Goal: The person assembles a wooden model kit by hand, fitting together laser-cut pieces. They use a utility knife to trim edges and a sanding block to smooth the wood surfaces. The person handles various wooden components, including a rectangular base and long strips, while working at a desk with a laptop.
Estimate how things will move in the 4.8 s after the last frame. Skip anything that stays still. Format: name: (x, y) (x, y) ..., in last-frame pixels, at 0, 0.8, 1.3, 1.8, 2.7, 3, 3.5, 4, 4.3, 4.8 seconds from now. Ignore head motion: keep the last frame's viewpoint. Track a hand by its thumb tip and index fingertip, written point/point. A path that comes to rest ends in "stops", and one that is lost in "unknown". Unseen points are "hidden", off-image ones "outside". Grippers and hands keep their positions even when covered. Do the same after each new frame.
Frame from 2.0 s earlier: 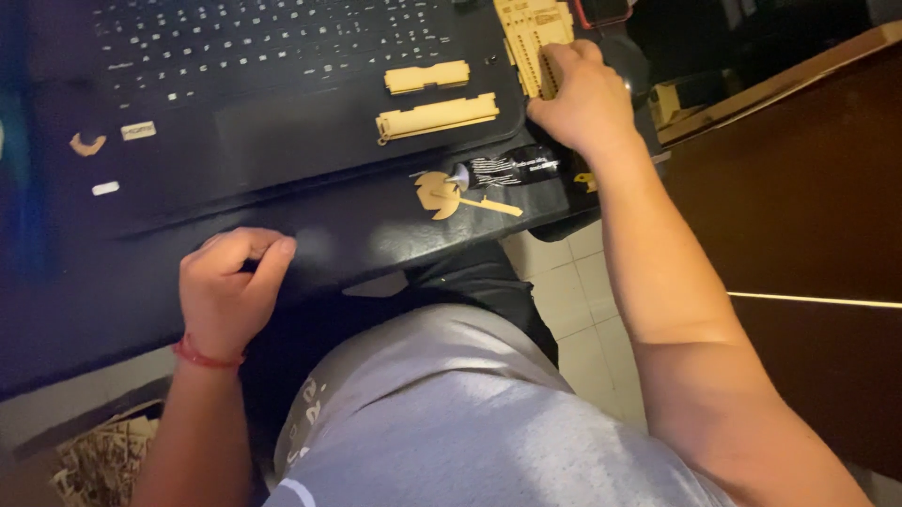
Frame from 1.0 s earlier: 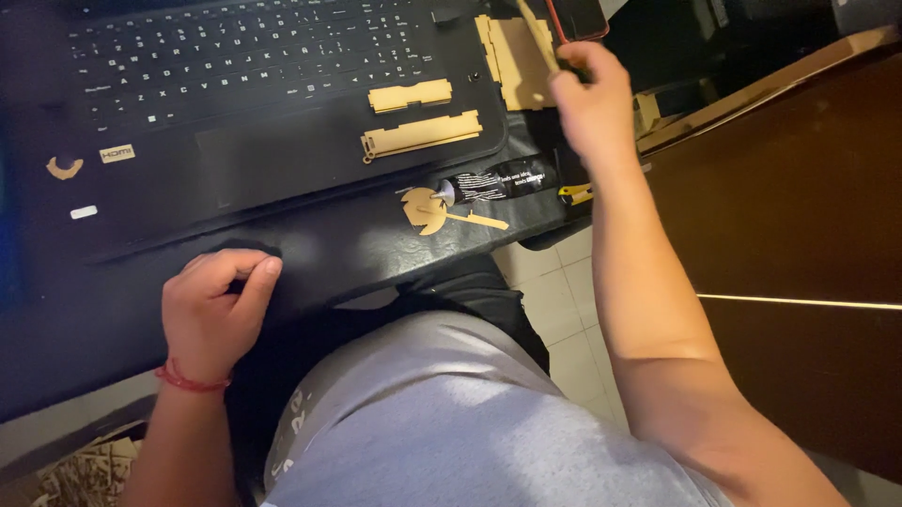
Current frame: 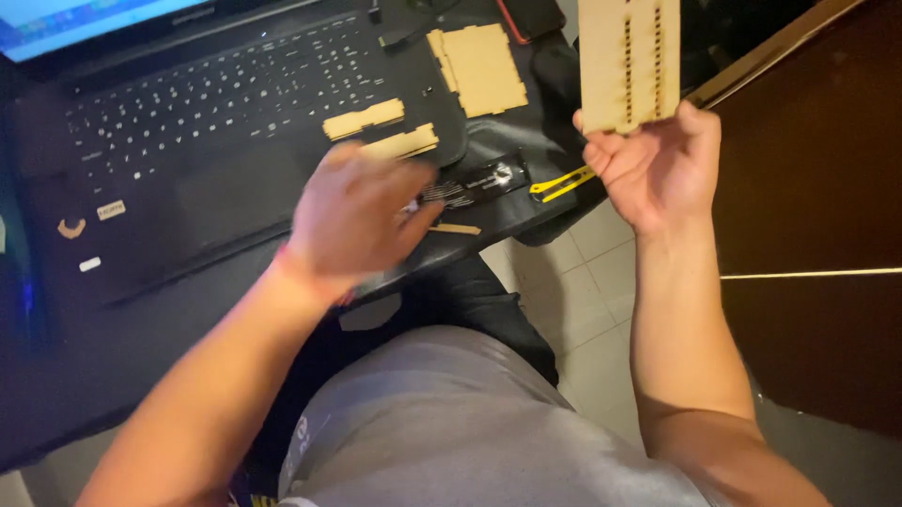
wooden panel with two rows of holes: (629, 56) (670, 124) (570, 107) (491, 54) (484, 102) stops
rectangular wooden base with tabs: (485, 69) (502, 77) (437, 89) (374, 294) (268, 351) (365, 250) (360, 281) (347, 348) (359, 342) (389, 325)
left hand: (434, 200)/(424, 190) (491, 132)/(491, 45) (431, 189)/(417, 71) (398, 366)/(351, 268) (212, 419)/(285, 330) (300, 313)/(345, 274) (315, 343)/(309, 332) (271, 372)/(263, 353) (323, 411)/(272, 370) (338, 407)/(291, 386)
right hand: (688, 102)/(628, 85) (725, 181)/(674, 139) (613, 164)/(602, 137) (560, 134)/(553, 125) (453, 180)/(448, 161) (431, 254)/(424, 214) (418, 281)/(420, 256) (390, 331)/(400, 322) (425, 331)/(428, 336) (462, 329)/(467, 340)

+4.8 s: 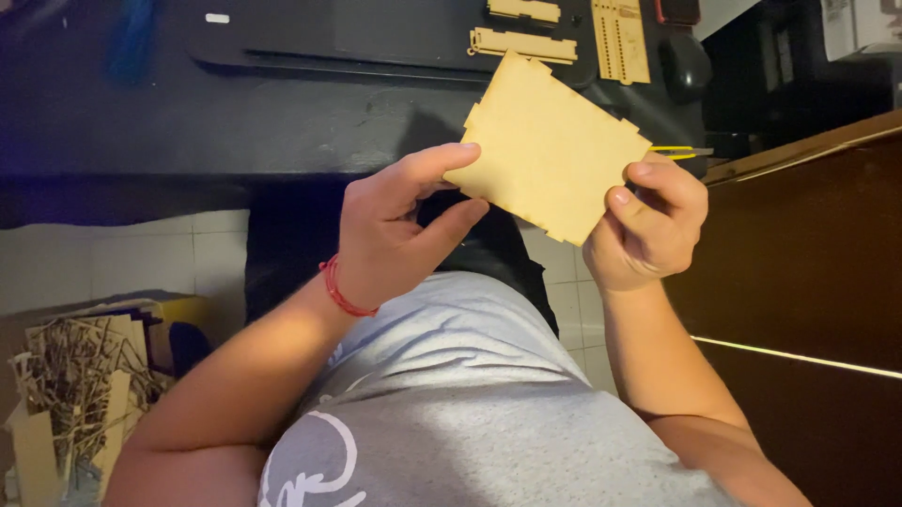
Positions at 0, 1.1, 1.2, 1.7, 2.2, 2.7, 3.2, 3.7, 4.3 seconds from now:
rectangular wooden base with tabs: (548, 148) (461, 233) (459, 224) (409, 135) stops
left hand: (473, 204)/(466, 146) (401, 259)/(409, 250) (398, 250)/(409, 245) (365, 164)/(372, 161) (357, 159)/(365, 153) (344, 119)/(354, 135) (405, 159)/(398, 114) (401, 146)/(391, 116) (391, 134)/(387, 113)
right hand: (603, 183)/(609, 191) (516, 250)/(515, 256) (516, 237)/(516, 245) (468, 188)/(468, 173) (463, 161)/(453, 155) (475, 188)/(469, 179) (579, 119)/(572, 117) (574, 70)/(573, 36) (593, 29)/(585, 27)

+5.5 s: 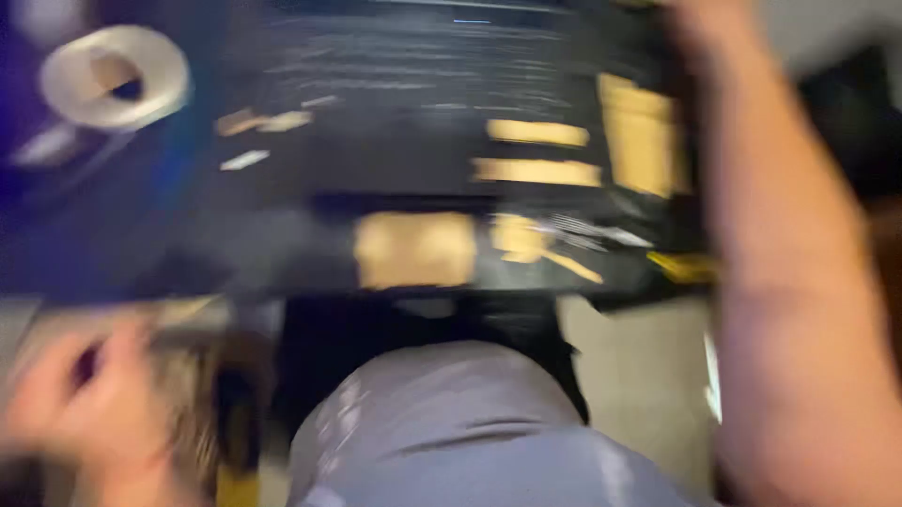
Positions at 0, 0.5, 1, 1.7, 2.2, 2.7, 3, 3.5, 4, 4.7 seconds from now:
long wooden strip with ring end: hidden (24, 313) (45, 390) (136, 426) (149, 423) (267, 415) (300, 479) outside outside outside
yellow utility knife: (682, 265) (682, 265) (682, 265) (682, 265) (662, 264) (675, 258) (698, 293) (367, 488) outside outside
left hand: (149, 310)/(128, 314) outside (21, 429)/(0, 421) (98, 434)/(108, 446) (133, 448)/(150, 449) (256, 443)/(257, 415) (285, 488)/(293, 474) outside outside outside

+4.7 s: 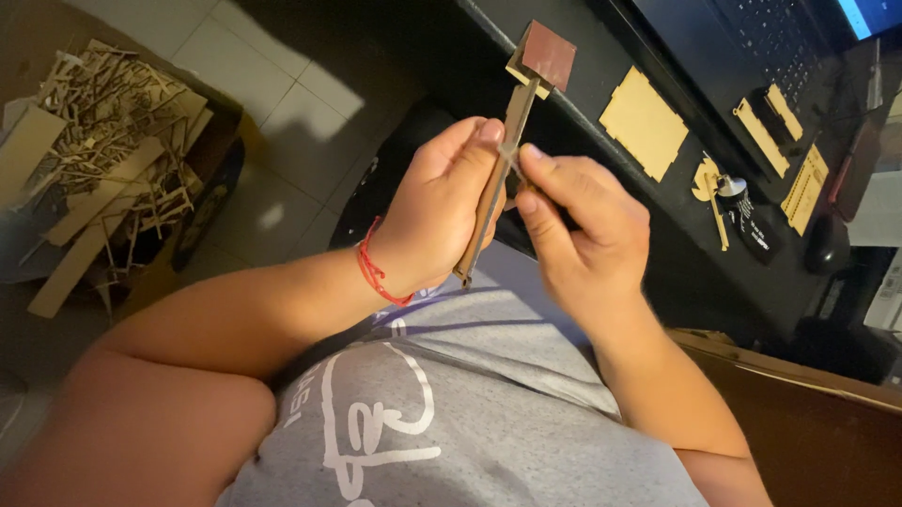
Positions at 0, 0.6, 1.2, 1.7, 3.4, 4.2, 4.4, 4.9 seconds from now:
long wooden strip with ring end: (496, 180) (479, 150) (470, 161) (468, 175) (457, 136) (485, 128) (498, 131) (487, 178)
yellow utility knife: (524, 175) (476, 238) (524, 214) (504, 193) (482, 213) (502, 225) (513, 230) (544, 141)
left hand: (494, 124)/(493, 173) (469, 96)/(452, 154) (460, 101)/(461, 143) (458, 115)/(467, 159) (259, 202)/(257, 194) (459, 40)/(479, 73) (478, 45)/(499, 92) (497, 83)/(515, 141)
right hand: (523, 193)/(528, 156) (485, 255)/(482, 224) (533, 205)/(498, 212) (456, 213)/(500, 156) (478, 216)/(492, 231) (469, 223)/(484, 234) (472, 229)/(492, 241) (567, 101)/(522, 114)

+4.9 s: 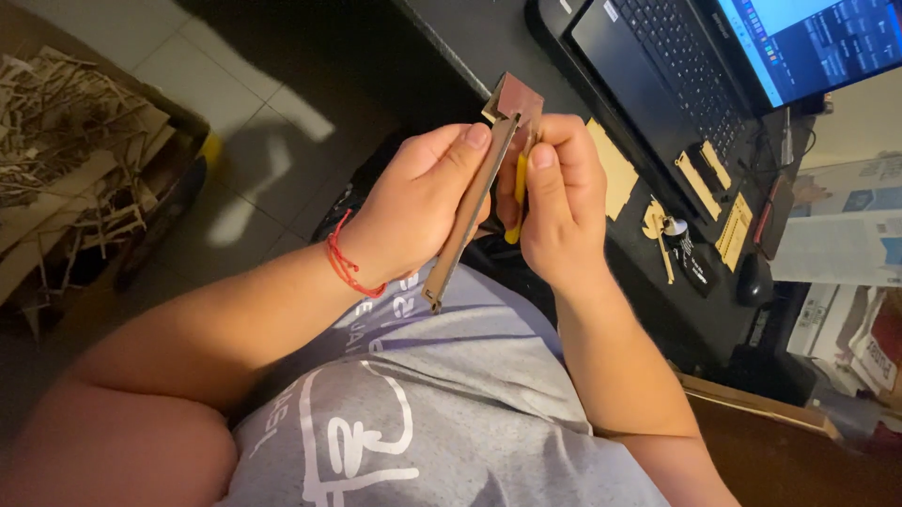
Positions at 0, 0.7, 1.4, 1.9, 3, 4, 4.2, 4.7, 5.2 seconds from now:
long wooden strip with ring end: (471, 211) (467, 205) (457, 190) (446, 191) (413, 185) (411, 197) (412, 196) (404, 186) (401, 190)
yellow utility knife: (520, 180) (480, 207) (461, 221) (509, 199) (445, 98) hidden hidden hidden hidden
left hand: (483, 128)/(497, 180) (474, 129)/(448, 176) (458, 115)/(441, 166) (448, 118)/(464, 151) (406, 110)/(376, 164) (409, 128)/(378, 179) (407, 126)/(373, 175) (400, 113)/(370, 164) (398, 109)/(370, 158)
right hand: (547, 149)/(505, 157) (492, 207)/(481, 218) (475, 225)/(468, 226) (481, 190)/(490, 147) (482, 108)/(459, 102) (484, 173)/(439, 165) (474, 146)/(448, 141) (475, 194)/(435, 187) (478, 184)/(442, 176)

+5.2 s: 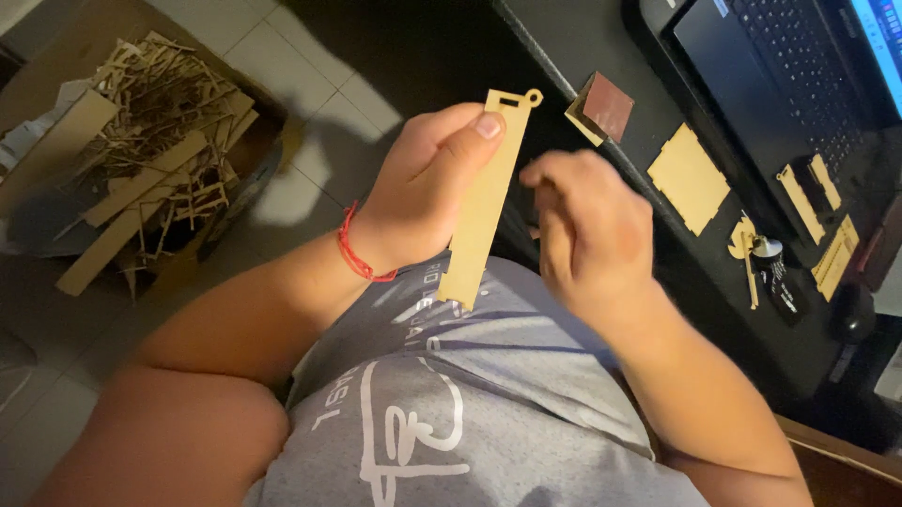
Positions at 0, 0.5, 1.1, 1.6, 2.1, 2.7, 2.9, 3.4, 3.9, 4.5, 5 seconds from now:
long wooden strip with ring end: (485, 199) (483, 206) (472, 185) (469, 183) (460, 184) (471, 227) (455, 246) (459, 259) (500, 189) (523, 220) (522, 208)
yellow utility knife: hidden (526, 156) (485, 236) (470, 289) (481, 223) (549, 144) (575, 114) (547, 192) (566, 217) (586, 243) (619, 264)
left hand: (491, 117)/(456, 164) (495, 132)/(457, 180) (473, 108)/(441, 156) (468, 108)/(437, 159) (465, 115)/(425, 165) (482, 164)/(448, 202) (483, 173)/(432, 204) (493, 195)/(444, 225) (499, 200)/(475, 212) (492, 226)/(443, 239) (380, 154)/(406, 140)
right hand: (563, 197)/(526, 186) (559, 184)/(528, 174) (518, 245)/(485, 238) (502, 280)/(480, 271) (503, 216)/(491, 218) (560, 161)/(535, 160) (576, 136)/(549, 141) (537, 197)/(528, 188) (508, 190)/(519, 215) (572, 211)/(567, 244) (611, 242)/(593, 262)

